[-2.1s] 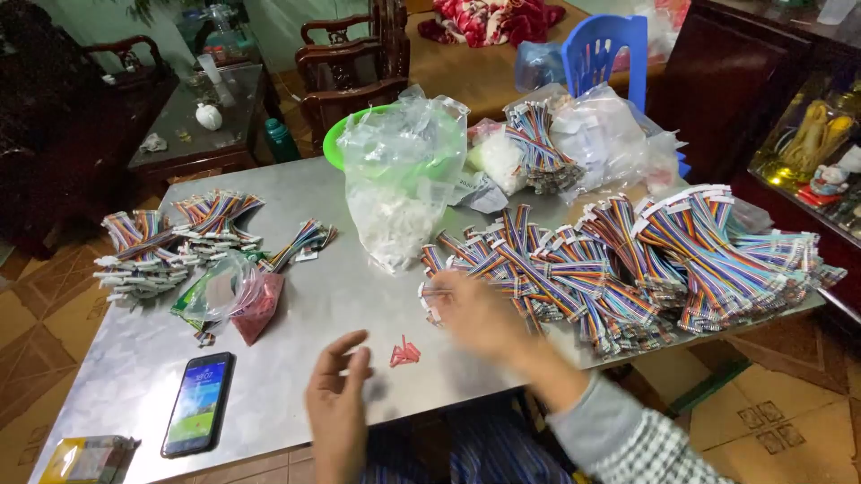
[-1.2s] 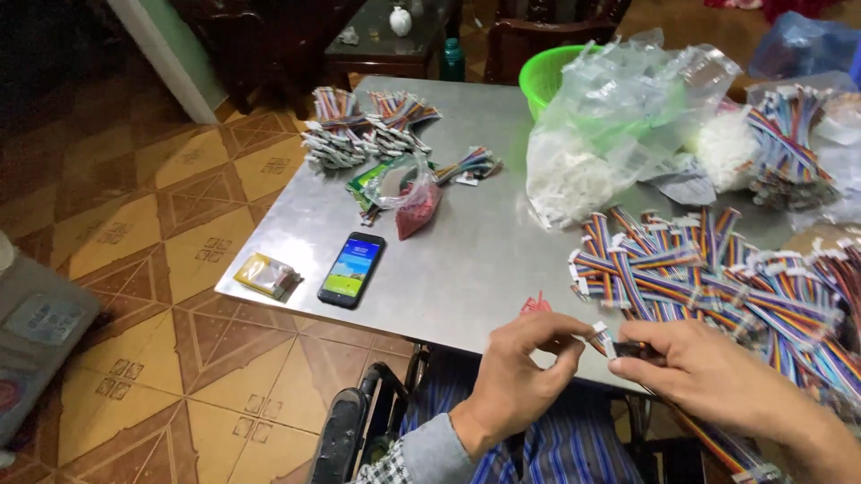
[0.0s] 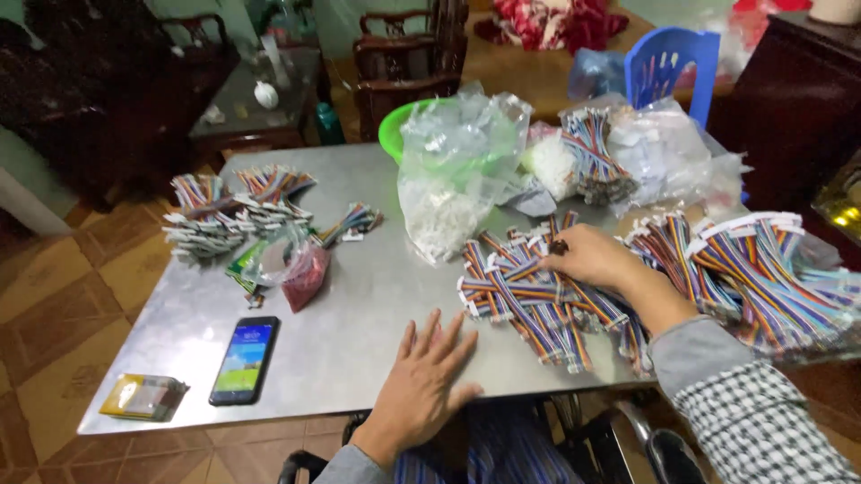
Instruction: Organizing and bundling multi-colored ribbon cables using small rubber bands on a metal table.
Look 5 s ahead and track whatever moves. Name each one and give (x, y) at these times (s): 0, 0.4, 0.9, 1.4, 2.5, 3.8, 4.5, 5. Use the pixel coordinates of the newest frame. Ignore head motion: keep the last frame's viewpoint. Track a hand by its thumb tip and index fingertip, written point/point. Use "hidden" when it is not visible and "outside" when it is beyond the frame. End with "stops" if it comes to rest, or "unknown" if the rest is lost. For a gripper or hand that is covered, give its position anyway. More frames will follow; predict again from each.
bunch of multi-colored ribbon cables: (527, 289) (527, 289) (527, 289) (534, 281) (512, 278) (521, 288) stops
small black connector with short wires: (557, 247) (463, 271) (353, 299) stops
left hand: (485, 389)/(477, 332) (477, 386)/(450, 344) (463, 369)/(461, 344) (566, 339)/(504, 290) (503, 314)/(475, 274) (509, 319)/(485, 278) (509, 321)/(483, 276) (498, 318)/(472, 273)
right hand: (539, 263)/(559, 265) (395, 282)/(392, 284) (522, 290)/(513, 240) (528, 300)/(545, 289) (516, 269)/(526, 248) (581, 288)/(583, 279) (603, 289)/(603, 292) (543, 246)/(565, 273)

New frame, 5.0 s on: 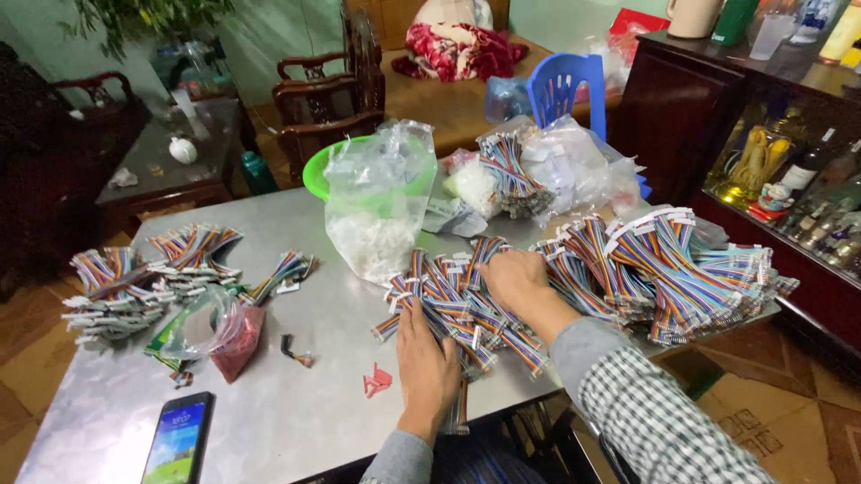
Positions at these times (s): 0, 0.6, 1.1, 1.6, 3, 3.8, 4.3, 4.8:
left hand: (444, 342)/(413, 302) (460, 333)/(393, 298) (459, 325)/(412, 296) (454, 317)/(392, 299) (463, 307)/(409, 292) (456, 267)/(411, 288) (468, 281)/(421, 288) (483, 299)/(462, 295)
right hand: (477, 264)/(502, 286) (493, 288)/(508, 288) (489, 315)/(505, 307) (473, 292)/(499, 304) (455, 288)/(490, 285) (481, 292)/(489, 294) (456, 286)/(493, 290) (475, 286)/(488, 293)

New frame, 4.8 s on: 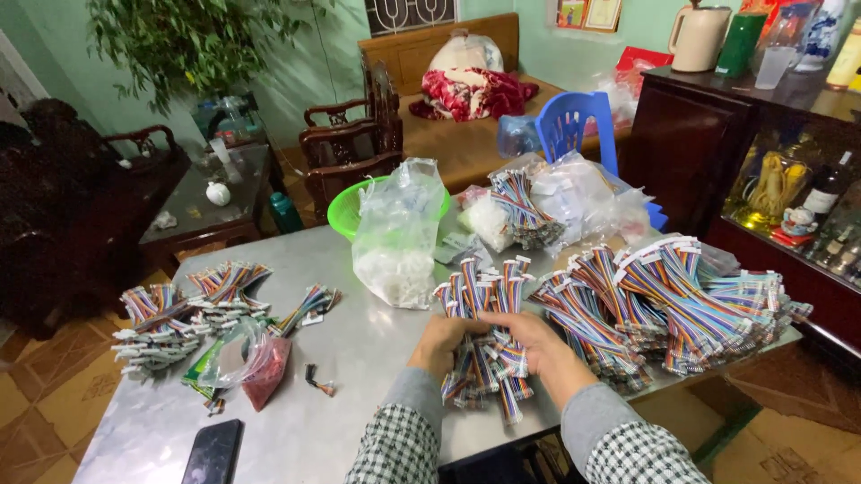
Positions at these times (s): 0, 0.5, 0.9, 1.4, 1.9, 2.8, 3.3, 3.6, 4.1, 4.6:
bunch of multi-colored ribbon cables: (482, 329) (472, 246) (452, 293) (449, 291) (449, 289) (416, 294) (427, 290) (426, 297) (404, 295) (411, 310)
left hand: (493, 328)/(474, 325) (492, 280)/(461, 258) (485, 322)/(455, 298) (467, 307)/(445, 286) (506, 318)/(464, 282) (480, 307)/(441, 283) (468, 296)/(435, 284) (462, 298)/(432, 291) (427, 287)/(407, 286) (411, 289)/(401, 291)
right hand: (486, 315)/(500, 323) (455, 274)/(466, 272) (443, 322)/(457, 289) (449, 303)/(457, 289) (426, 272)/(443, 277) (417, 282)/(422, 305) (436, 279)/(468, 309) (401, 311)/(411, 250) (445, 278)/(458, 248) (475, 322)/(467, 316)

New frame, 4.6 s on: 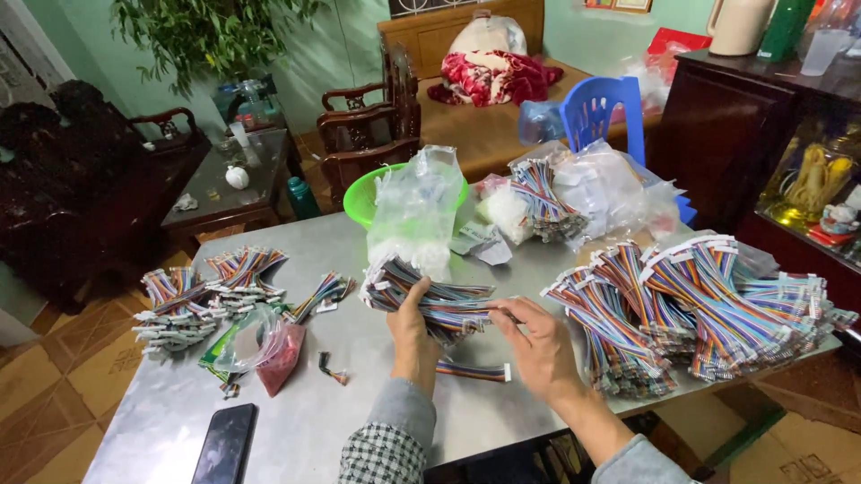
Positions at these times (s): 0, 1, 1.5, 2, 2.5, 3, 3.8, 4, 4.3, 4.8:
bunch of multi-colored ribbon cables: (428, 301) (436, 321) (431, 323) (426, 320) (422, 317) (427, 316) (429, 326) (428, 325) (428, 324) (421, 326)
single rainbow ribbon cable: (468, 309) (458, 271) hidden hidden hidden hidden hidden hidden hidden hidden
single rainbow ribbon cable: hidden hidden (472, 326) (483, 307) (496, 300) (502, 282) hidden hidden hidden hidden
left hand: (428, 279)/(419, 281) (432, 298)/(432, 299) (430, 300)/(432, 304) (409, 295)/(421, 298) (419, 301)/(425, 305) (413, 293)/(424, 298) (441, 309)/(444, 307) (437, 310)/(439, 307) (434, 303)/(441, 299) (430, 309)/(438, 300)
right hand: (495, 317)/(486, 310) (490, 278)/(490, 271) (483, 337)/(485, 316) (510, 304)/(508, 300) (533, 269)/(526, 261) (494, 282)/(485, 274) (434, 285)/(437, 289) (440, 291)/(452, 301) (466, 297)/(472, 307) (481, 317)/(487, 325)

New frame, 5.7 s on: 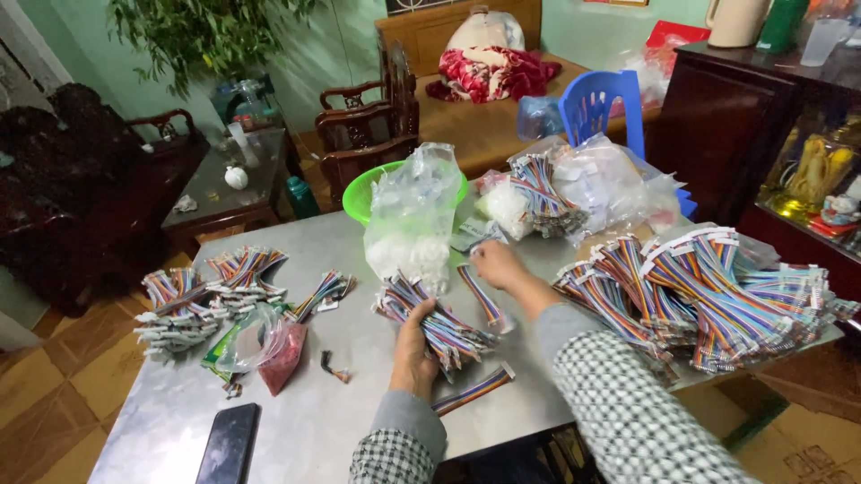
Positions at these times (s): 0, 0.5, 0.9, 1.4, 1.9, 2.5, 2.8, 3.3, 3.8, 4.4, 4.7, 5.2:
bunch of multi-colored ribbon cables: (430, 320) (429, 324) (430, 323) (426, 324) (469, 332) (470, 325) (471, 329) (454, 344) (465, 365) (468, 367) (505, 396) (499, 411)
single rainbow ribbon cable: (472, 390) (472, 390) (472, 390) (458, 389) (507, 331) hidden hidden hidden hidden hidden hidden hidden
single rainbow ribbon cable: (482, 296) (480, 289) (451, 317) hidden hidden hidden hidden hidden hidden hidden hidden hidden
left hand: (435, 300)/(435, 304) (433, 302)/(432, 303) (443, 305)/(445, 301) (432, 306)/(434, 306) (498, 338)/(487, 309) (497, 342)/(481, 310) (494, 335)/(476, 304) (470, 316)/(454, 307) (477, 337)/(466, 332) (500, 349)/(475, 341) (540, 399)/(530, 366) (522, 426)/(543, 412)
right hand: (470, 259)/(476, 270) (487, 304)/(497, 298) (456, 316)/(455, 314) (500, 374)/(505, 361) (510, 308)/(505, 278) (447, 319)/(444, 242) (440, 352)/(429, 270) (498, 366)/(510, 370) (518, 356)/(514, 361) (486, 372)/(495, 383) (477, 359)/(476, 305) (477, 350)/(476, 322)

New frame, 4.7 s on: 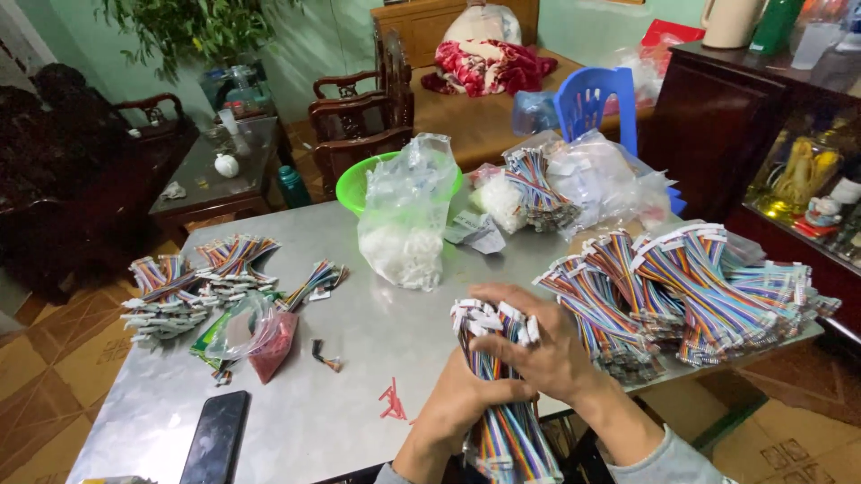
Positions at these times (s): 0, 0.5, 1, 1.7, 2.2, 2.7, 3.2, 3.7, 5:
bunch of multi-colored ribbon cables: (500, 383) (495, 398) (488, 384) (487, 417) (417, 379) (423, 380) (324, 402) (319, 424) (414, 441)
left hand: (534, 387)/(525, 355) (517, 413)/(537, 399) (520, 423)/(512, 372) (518, 442)/(511, 384) (446, 358)/(434, 358) (413, 351)/(422, 355) (337, 374)/(332, 398) (329, 408)/(334, 400) (448, 446)/(446, 422)
right hand: (474, 347)/(473, 293) (475, 337)/(474, 311) (496, 414)/(449, 325) (454, 435)/(442, 381) (456, 426)/(447, 371) (523, 417)/(486, 317) (455, 322)/(449, 309) (467, 279)/(470, 279) (466, 457)/(427, 439)

